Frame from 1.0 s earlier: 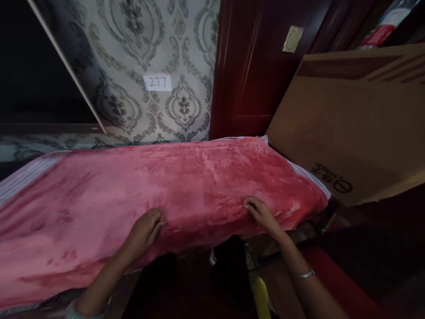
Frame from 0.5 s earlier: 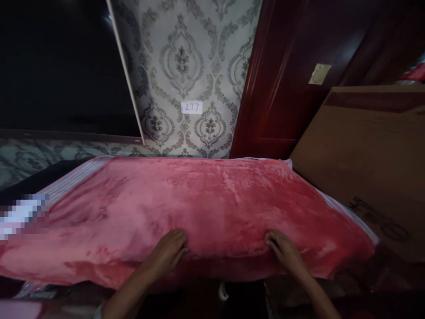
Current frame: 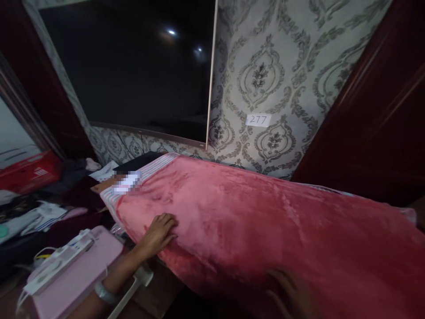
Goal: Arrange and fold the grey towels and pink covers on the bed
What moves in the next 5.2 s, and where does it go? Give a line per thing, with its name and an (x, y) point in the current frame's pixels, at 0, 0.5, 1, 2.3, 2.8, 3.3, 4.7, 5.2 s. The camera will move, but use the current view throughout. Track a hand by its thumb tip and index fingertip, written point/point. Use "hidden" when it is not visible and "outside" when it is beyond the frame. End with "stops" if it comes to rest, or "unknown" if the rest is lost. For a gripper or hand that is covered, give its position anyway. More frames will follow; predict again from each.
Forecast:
pink fleece blanket: (249, 232) (246, 227) (245, 227) (242, 225) (238, 223) (232, 216) (234, 208) (240, 209)
left hand: (177, 233)/(178, 227) (169, 227)/(168, 229) (161, 222)/(159, 226) (126, 195)/(125, 198) unknown
right hand: (266, 287)/(260, 269) (240, 258)/(240, 265) (239, 263)/(240, 270) (218, 253)/(216, 260) (215, 256)/(213, 258) (257, 244)/(251, 245) outside outside

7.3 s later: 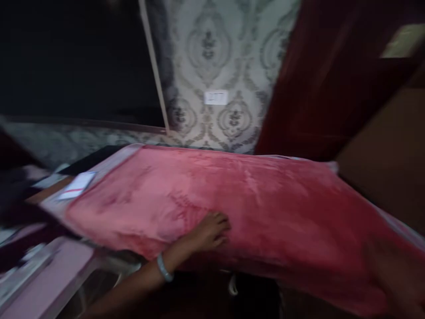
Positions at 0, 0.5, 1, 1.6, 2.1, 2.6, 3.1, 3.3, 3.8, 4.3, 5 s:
pink fleece blanket: (216, 206) (216, 206) (209, 200) (205, 201) (210, 199) (208, 201) (207, 203) (208, 203) (209, 202) (209, 213) (212, 209)
left hand: (229, 239)/(231, 232) (139, 212)/(145, 210) (83, 208)/(89, 205) (86, 205)/(86, 196) (86, 211)/(95, 208) (81, 210)/(91, 200) (76, 202)/(88, 197) unknown

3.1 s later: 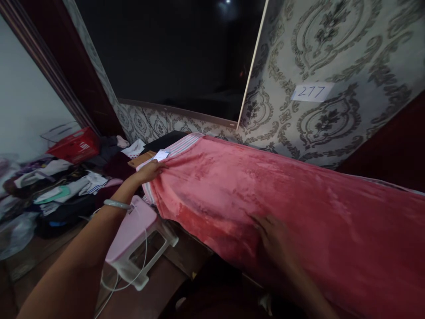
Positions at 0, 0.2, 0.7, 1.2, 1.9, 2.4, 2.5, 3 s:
pink fleece blanket: (272, 208) (274, 208) (277, 208) (277, 221) (288, 219) (280, 217) (280, 216) (266, 213)
right hand: (259, 223)/(248, 217) (260, 227)/(250, 216) (272, 226)/(265, 230) (289, 211)/(285, 213) (394, 155)/(379, 155) (355, 158)/(342, 160) (346, 159)/(335, 160) (310, 164)/(304, 167)

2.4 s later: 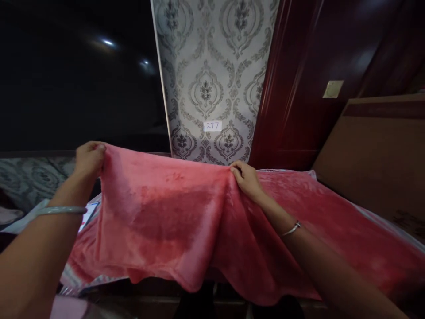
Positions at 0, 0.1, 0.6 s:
left hand: (105, 149)/(109, 148) (108, 150)/(112, 150) (167, 165)/(167, 166)
right hand: (232, 169)/(229, 171) (230, 170)/(227, 172) (221, 178)/(219, 181)

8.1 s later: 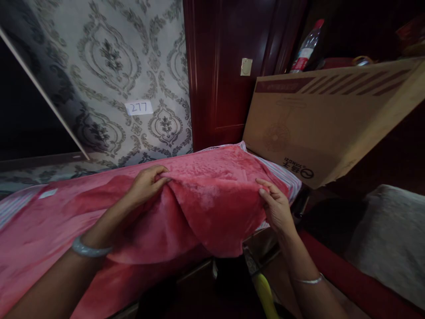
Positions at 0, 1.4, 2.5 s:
pink fleece blanket: (159, 222) (153, 222) (139, 237)
left hand: (169, 177)/(168, 177) (166, 208)/(173, 209) (80, 201)/(65, 184)
right hand: (260, 189)/(257, 181) (258, 210)/(255, 211) (269, 132)/(271, 133)

